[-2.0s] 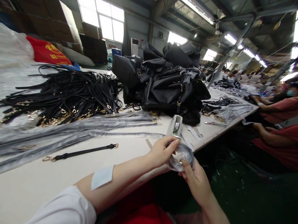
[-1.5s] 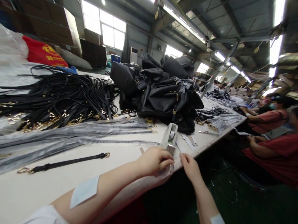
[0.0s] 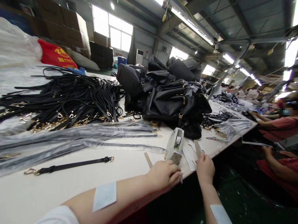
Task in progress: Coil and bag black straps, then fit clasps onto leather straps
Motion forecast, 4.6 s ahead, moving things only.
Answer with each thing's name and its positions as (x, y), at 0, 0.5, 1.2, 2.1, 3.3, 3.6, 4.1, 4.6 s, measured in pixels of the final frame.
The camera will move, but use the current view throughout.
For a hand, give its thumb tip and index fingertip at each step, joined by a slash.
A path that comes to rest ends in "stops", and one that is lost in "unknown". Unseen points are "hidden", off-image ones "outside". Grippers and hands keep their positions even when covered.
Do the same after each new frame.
plastic-sleeved strap with gold clasps: (179, 178) (175, 156) (175, 161) (184, 160) (180, 189) (182, 198) (181, 197) (170, 181)
white and brown paper strip: (198, 149) (174, 171) (169, 176) hidden (186, 170) (188, 175) (187, 186) (181, 176)
left hand: (180, 170)/(179, 171) (174, 151)/(176, 148) (175, 152)/(176, 148) (183, 165)/(185, 156) (186, 178)/(184, 172) (186, 190)/(190, 164) (189, 203)/(185, 204) (180, 172)/(182, 176)
right hand: (199, 152)/(198, 155) (177, 174)/(177, 184) (173, 177)/(172, 187) (180, 173)/(174, 176) (187, 172)/(187, 171) (187, 179)/(186, 175) (184, 188)/(182, 192) (186, 187)/(177, 172)

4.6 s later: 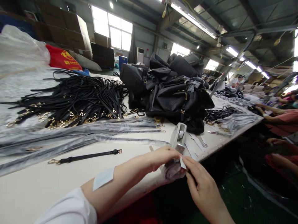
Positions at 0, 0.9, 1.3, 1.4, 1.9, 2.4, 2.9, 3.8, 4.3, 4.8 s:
plastic-sleeved strap with gold clasps: (174, 169) (188, 166) (188, 165) (186, 162) (185, 159) (185, 157) (186, 152) (192, 164) (181, 172) hidden
white and brown paper strip: (183, 163) (184, 167) (184, 167) (184, 164) (183, 159) (185, 158) (182, 154) (188, 165) (182, 159) hidden
left hand: (182, 161)/(184, 164) (187, 164)/(190, 165) (187, 164)/(189, 164) (185, 161)/(187, 160) (184, 156)/(187, 155) (185, 153)/(188, 155) (182, 146)/(187, 150) (186, 151)/(191, 162) (182, 140)/(184, 151) (167, 125)/(172, 134)
right hand: (188, 173)/(180, 160) (183, 148)/(181, 152) (188, 158)/(185, 160) (195, 159)/(190, 158) (185, 168)/(180, 169) (183, 166)/(181, 175) (181, 164)/(178, 172) (181, 166)/(182, 180) (188, 175)/(185, 173) unknown

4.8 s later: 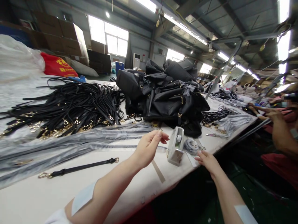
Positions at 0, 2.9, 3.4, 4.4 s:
plastic-sleeved strap with gold clasps: hidden (175, 156) (191, 185) (202, 192)
left hand: (164, 131)/(169, 140) (170, 126)/(173, 133) (198, 198)/(195, 203) (202, 200)/(196, 214)

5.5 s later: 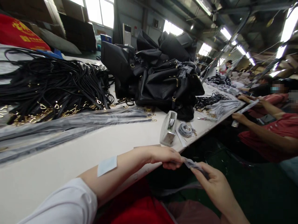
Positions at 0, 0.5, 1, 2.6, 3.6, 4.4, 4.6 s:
plastic-sleeved strap with gold clasps: (192, 165) (192, 152) (203, 158) (190, 155) (172, 134) (179, 159) (182, 161)
left hand: (190, 160)/(178, 168) (183, 140)/(187, 148) (188, 158)/(183, 166) (183, 152)/(169, 148) (181, 143)/(173, 133) (191, 146)/(182, 170) (187, 138)/(183, 165)
right hand: (192, 170)/(189, 170) (191, 163)/(191, 164) (224, 156)/(219, 158) (238, 176)/(227, 183) (169, 178)/(164, 175) (194, 167)/(196, 149) (189, 164)/(179, 158)

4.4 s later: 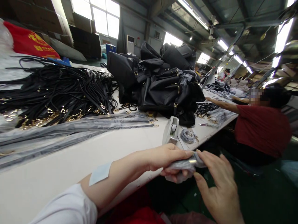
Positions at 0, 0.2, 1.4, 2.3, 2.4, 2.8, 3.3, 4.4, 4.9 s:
plastic-sleeved strap with gold clasps: (184, 164) (186, 167) (184, 163) (183, 165) (183, 166) (183, 166) (177, 156) (171, 142) (172, 139)
white and brown paper strip: hidden hidden hidden (183, 146) (183, 146) hidden hidden (185, 142) (173, 156)
left hand: (196, 152)/(187, 176) (192, 144)/(188, 171) (194, 143)/(190, 145) (198, 180)/(199, 173) (198, 177)/(199, 173) (191, 153)/(191, 156) (183, 136)/(185, 140) (173, 124)/(177, 127) (172, 122)/(176, 125)
right hand: (199, 173)/(200, 155) (193, 170)/(183, 164) (182, 169)/(181, 158) (185, 175)/(183, 178) (184, 175)/(182, 173) (195, 162)/(188, 160) (181, 163)/(179, 165) (185, 146)/(187, 147) (168, 151)/(168, 147)

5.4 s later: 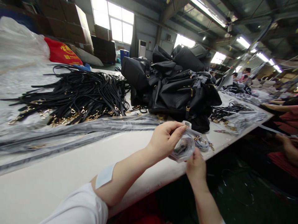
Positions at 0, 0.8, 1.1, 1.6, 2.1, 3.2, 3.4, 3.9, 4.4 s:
plastic-sleeved strap with gold clasps: (183, 147) (192, 157) (194, 168) (194, 161) (195, 162) (194, 164) (193, 164) (198, 187) (202, 187)
white and brown paper strip: (192, 167) (208, 178) (211, 182) (203, 183) (207, 179) (193, 184) (191, 185) (217, 176) (215, 170)
left hand: (185, 126)/(189, 129) (198, 151)/(196, 151) (202, 157)/(201, 157) (200, 151)/(200, 153) (201, 154)/(198, 152) (201, 152)/(199, 155) (201, 152)/(199, 156) (217, 186)/(210, 184) (219, 176)/(204, 179)
right hand: (186, 150)/(183, 145) (207, 175)/(207, 187) (200, 170)/(199, 180) (203, 180)/(193, 182) (202, 174)/(201, 188) (207, 182)/(202, 176) (197, 194)/(190, 183) (216, 168)/(207, 168) (215, 168)/(206, 164)

